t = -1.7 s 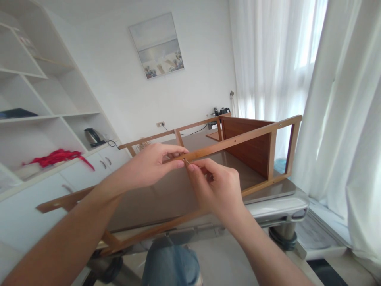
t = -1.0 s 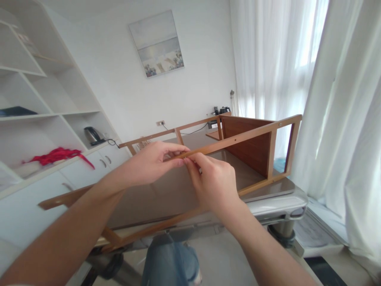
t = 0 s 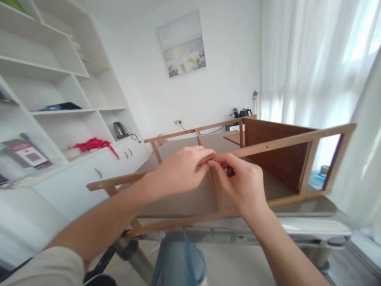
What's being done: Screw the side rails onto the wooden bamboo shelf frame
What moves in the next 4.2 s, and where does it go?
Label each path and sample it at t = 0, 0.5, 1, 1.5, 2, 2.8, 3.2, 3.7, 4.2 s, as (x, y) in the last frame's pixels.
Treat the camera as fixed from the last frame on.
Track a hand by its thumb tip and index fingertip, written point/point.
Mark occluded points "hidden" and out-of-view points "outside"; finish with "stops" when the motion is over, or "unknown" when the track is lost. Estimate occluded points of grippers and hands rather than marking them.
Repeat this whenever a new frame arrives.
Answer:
wooden bamboo shelf frame: (214, 172) (202, 170) (202, 172) (220, 166) (216, 167) (219, 165) (223, 165) (218, 165) (215, 167)
left hand: (209, 163)/(215, 165) (209, 199)/(212, 167) (175, 228)/(177, 212) (183, 222)/(186, 218) (188, 222)/(192, 210) (215, 150)/(227, 140) (229, 153)/(239, 152) (225, 153)/(233, 157) (223, 159)/(228, 160)
right hand: (214, 163)/(213, 165) (213, 162)/(215, 162) (211, 160)/(216, 151) unknown

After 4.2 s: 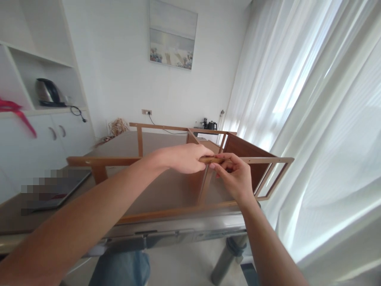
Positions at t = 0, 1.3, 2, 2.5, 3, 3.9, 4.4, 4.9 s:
left hand: (210, 168)/(212, 169) (212, 164)/(206, 168) (212, 163)/(205, 168) (213, 164)/(209, 168) (213, 164)/(213, 166) (208, 164)/(213, 167) (207, 163)/(211, 168) (207, 162)/(216, 158)
right hand: (211, 164)/(216, 158) (218, 214)/(216, 212) (226, 200)/(229, 199) (232, 192)/(235, 196) (223, 178)/(220, 173) (220, 177)/(209, 173) (218, 181)/(215, 168) (215, 177)/(212, 171)

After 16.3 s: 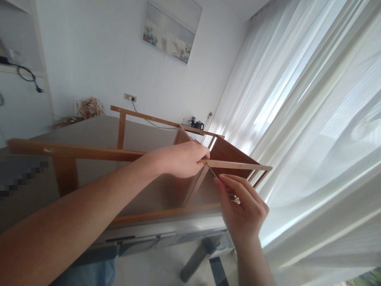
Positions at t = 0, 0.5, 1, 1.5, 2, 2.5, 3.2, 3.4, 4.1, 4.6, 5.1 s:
right hand: (221, 183)/(219, 181) (221, 185)/(217, 177) (217, 188)/(213, 180) (216, 187)/(213, 178) (215, 185)/(215, 178) (217, 180)/(215, 178) (218, 178)/(216, 175) (218, 178)/(217, 175) (221, 179)/(219, 172) stops

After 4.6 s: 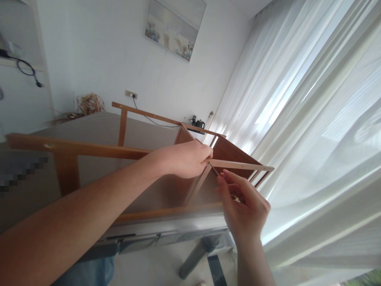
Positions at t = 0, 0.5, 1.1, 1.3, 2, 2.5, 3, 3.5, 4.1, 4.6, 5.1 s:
right hand: (222, 181)/(224, 173) (222, 180)/(224, 173) (223, 180)/(224, 174) (223, 179)/(224, 175) (222, 180)/(223, 175) (220, 184)/(217, 179) stops

